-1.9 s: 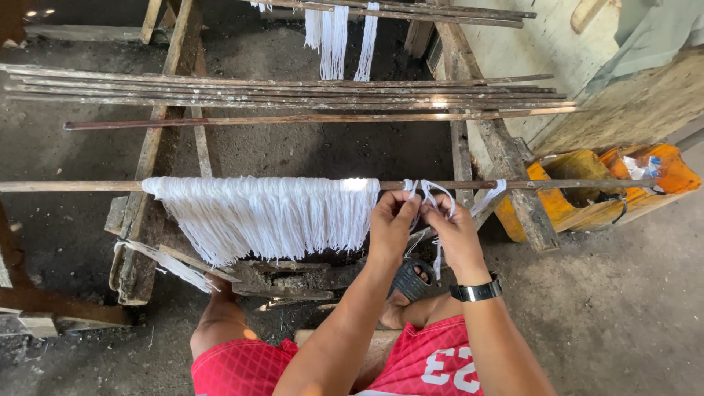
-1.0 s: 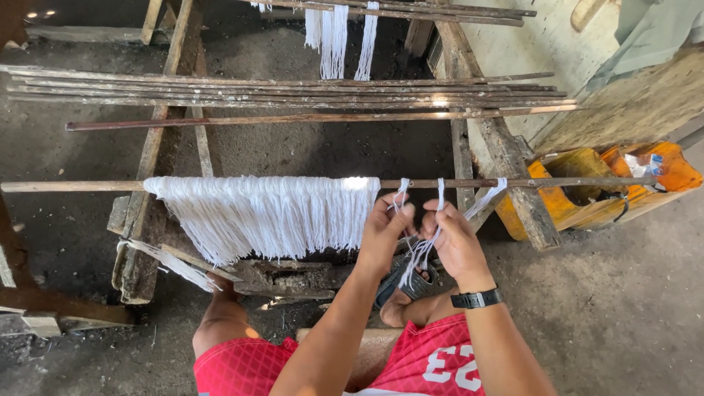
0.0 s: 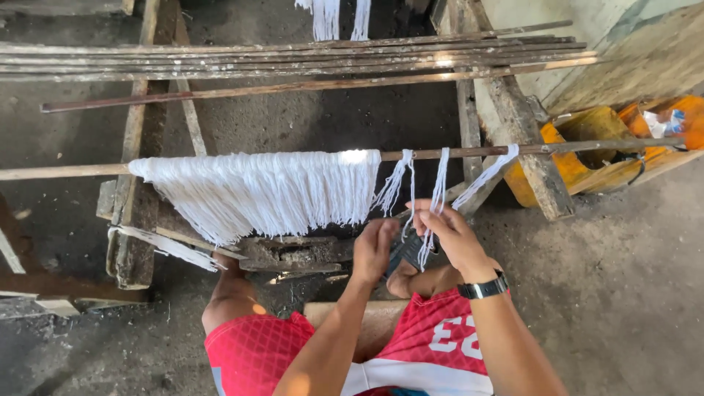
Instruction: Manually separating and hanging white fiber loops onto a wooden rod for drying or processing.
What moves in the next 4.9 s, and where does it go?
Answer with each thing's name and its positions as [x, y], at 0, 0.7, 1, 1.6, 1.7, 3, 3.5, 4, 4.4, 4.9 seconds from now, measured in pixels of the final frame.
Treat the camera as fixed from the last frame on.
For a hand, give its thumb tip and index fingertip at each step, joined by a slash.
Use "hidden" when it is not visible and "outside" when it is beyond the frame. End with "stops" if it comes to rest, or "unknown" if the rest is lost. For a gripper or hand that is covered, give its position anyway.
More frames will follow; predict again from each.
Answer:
small bunch of white fiber loops: [435, 204] [440, 204] [443, 210] [435, 208] [436, 205] [435, 189] [453, 192] [478, 195] hidden hidden
small bunch of white fiber loops: [395, 183] [395, 183] [403, 179] [403, 177] [403, 177] [403, 177] [403, 177] [403, 177] [400, 181] [401, 208]
left hand: [388, 223]/[397, 223] [434, 208]/[428, 209] [416, 201]/[414, 214] [433, 219]/[427, 214] [425, 214]/[419, 215] [419, 203]/[425, 218] [416, 202]/[415, 192] [414, 210]/[411, 204] [385, 200]/[385, 186] [395, 189]/[396, 175]
right hand: [422, 213]/[411, 203] [433, 224]/[433, 218] [441, 221]/[442, 216] [427, 222]/[430, 218] [431, 220]/[432, 218] [432, 196]/[430, 173] [469, 165]/[462, 167] [498, 178]/[488, 185] [385, 254]/[380, 259] [401, 188]/[399, 179]

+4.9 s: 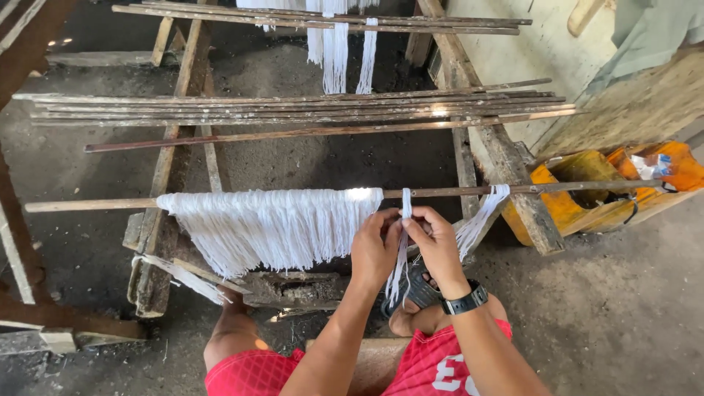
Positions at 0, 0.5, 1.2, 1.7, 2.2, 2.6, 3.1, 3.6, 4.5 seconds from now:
small bunch of white fiber loops: [401, 240] [420, 235] [418, 238] [418, 238] [428, 229] [428, 228] [419, 230] [416, 227] [416, 234]
left hand: [396, 222]/[397, 210] [401, 218]/[404, 225] [416, 215]/[410, 215] [406, 242]/[391, 217] [420, 233]/[415, 218] [403, 212]/[398, 206] [405, 219]/[404, 219] [395, 217]/[397, 215] [393, 223]/[395, 225]
right hand: [402, 222]/[400, 214] [429, 215]/[426, 213] [417, 225]/[417, 220] [426, 234]/[421, 230] [430, 217]/[427, 217] [426, 209]/[422, 204] [415, 212]/[415, 203] [412, 208]/[414, 205] [408, 231]/[407, 219]

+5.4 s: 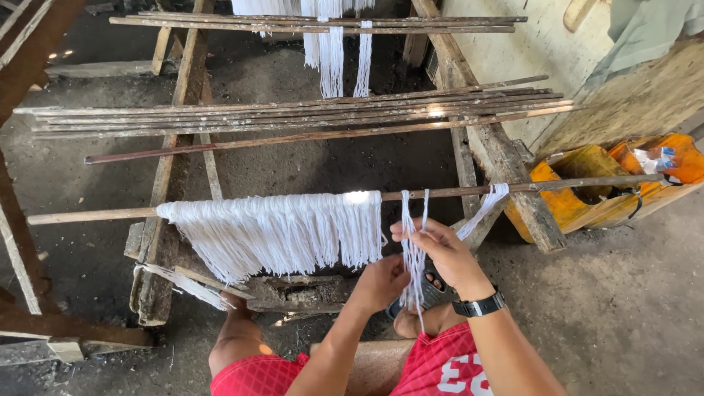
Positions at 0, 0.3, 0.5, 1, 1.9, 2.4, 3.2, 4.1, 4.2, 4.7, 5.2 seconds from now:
small bunch of white fiber loops: [414, 244] [415, 241] [410, 240] [422, 241] [412, 240] [406, 239] [412, 240] [419, 240] [422, 240] [429, 244] [431, 244]
left hand: [411, 275]/[404, 275] [380, 233]/[390, 224] [403, 217]/[404, 217] [390, 213]/[402, 218] [385, 220]/[389, 223] [393, 218]/[396, 220] [395, 235]/[391, 227] [388, 237]/[394, 229] [395, 228]/[402, 214] [415, 229]/[415, 220] [432, 209]/[424, 208]
right hand: [408, 233]/[399, 233] [415, 236]/[405, 232] [412, 236]/[400, 227] [417, 231]/[422, 202] [409, 216]/[409, 206] [400, 208]/[397, 208] [410, 212]/[408, 211] [424, 234]/[417, 237] [428, 225]/[422, 228] [436, 240]/[430, 232] [436, 239]/[430, 237]

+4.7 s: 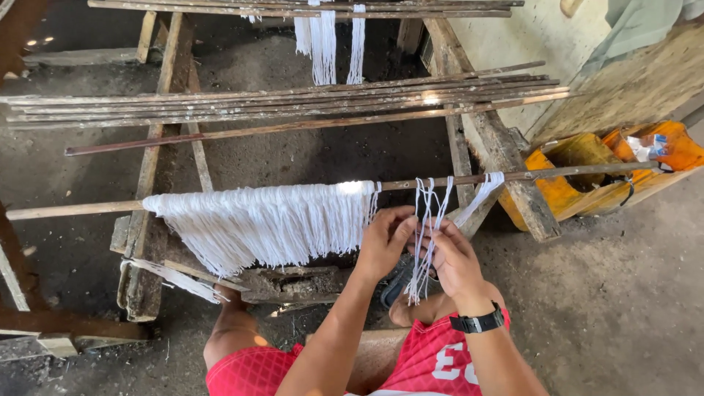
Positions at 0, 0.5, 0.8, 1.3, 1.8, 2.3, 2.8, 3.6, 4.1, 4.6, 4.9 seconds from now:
left hand: [411, 218]/[411, 210] [428, 198]/[420, 197] [415, 199]/[415, 201] [426, 194]/[424, 199] [415, 197]/[421, 200] [383, 224]/[378, 206] [419, 203]/[422, 201] [418, 230]/[417, 228] [414, 241]/[415, 234] [400, 235]/[405, 237] [402, 240]/[408, 241]
right hand: [433, 229]/[427, 222] [433, 229]/[426, 226] [442, 224]/[432, 224] [448, 224]/[435, 224] [446, 221]/[434, 224] [443, 216]/[440, 215] [435, 227]/[430, 225] [421, 245]/[422, 240] [427, 246]/[426, 245] [434, 231]/[436, 231] [431, 233]/[424, 233]

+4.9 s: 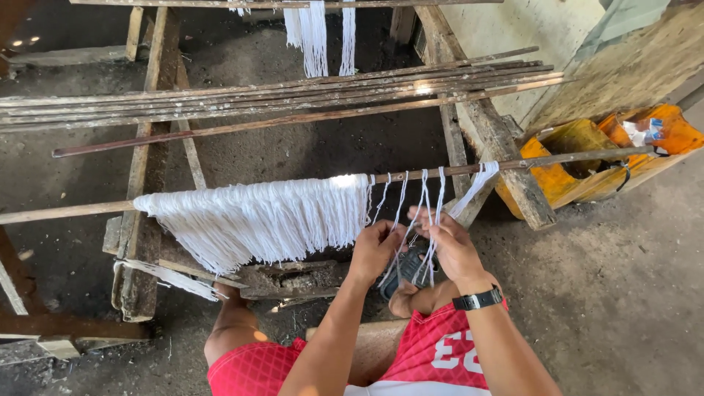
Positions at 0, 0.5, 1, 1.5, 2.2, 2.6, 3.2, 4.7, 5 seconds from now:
small bunch of white fiber loops: [422, 218] [422, 220] [438, 221] [432, 216] [425, 225] [426, 219] [421, 212] [419, 205] [420, 206]
left hand: [399, 234]/[405, 234] [410, 223]/[406, 218] [414, 220]/[413, 223] [403, 231]/[417, 234] [400, 249]/[414, 257] [408, 255]/[419, 266] [405, 265]/[408, 268] [380, 241]/[393, 224] [389, 238]/[395, 246]
right hand: [428, 226]/[421, 226] [419, 227]/[418, 223] [465, 201]/[458, 197] [425, 214]/[421, 201] [415, 234]/[405, 228] [402, 247]/[398, 244] [409, 253]/[402, 244] [413, 287]/[400, 254] [410, 309]/[402, 273]

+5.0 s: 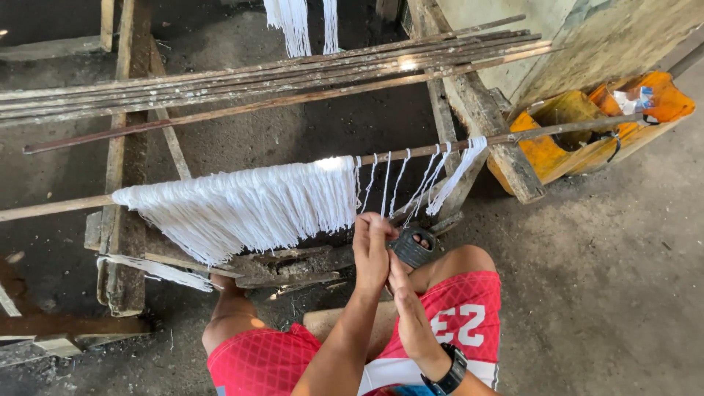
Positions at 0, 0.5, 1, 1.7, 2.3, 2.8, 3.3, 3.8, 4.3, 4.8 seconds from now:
small bunch of white fiber loops: [407, 185] [406, 182] [407, 182] [402, 183] [402, 185] [409, 181] [422, 175] [443, 165] [431, 175] [433, 178]
left hand: [379, 219]/[385, 226] [380, 223]/[389, 236] [381, 214]/[383, 199] [383, 228]/[401, 213] [363, 213]/[367, 215] [381, 223]/[377, 206] [413, 167]/[407, 187] [446, 178]/[433, 171] [333, 173]/[324, 157] [322, 172]/[305, 160]
right hand: [401, 288]/[392, 253] [385, 212]/[378, 209] [385, 246]/[381, 216] [384, 218]/[369, 204] [377, 268]/[370, 251] [444, 241]/[436, 232] [447, 255]/[438, 250] [445, 253]/[442, 242] [439, 168]/[487, 154] [450, 149]/[473, 148]

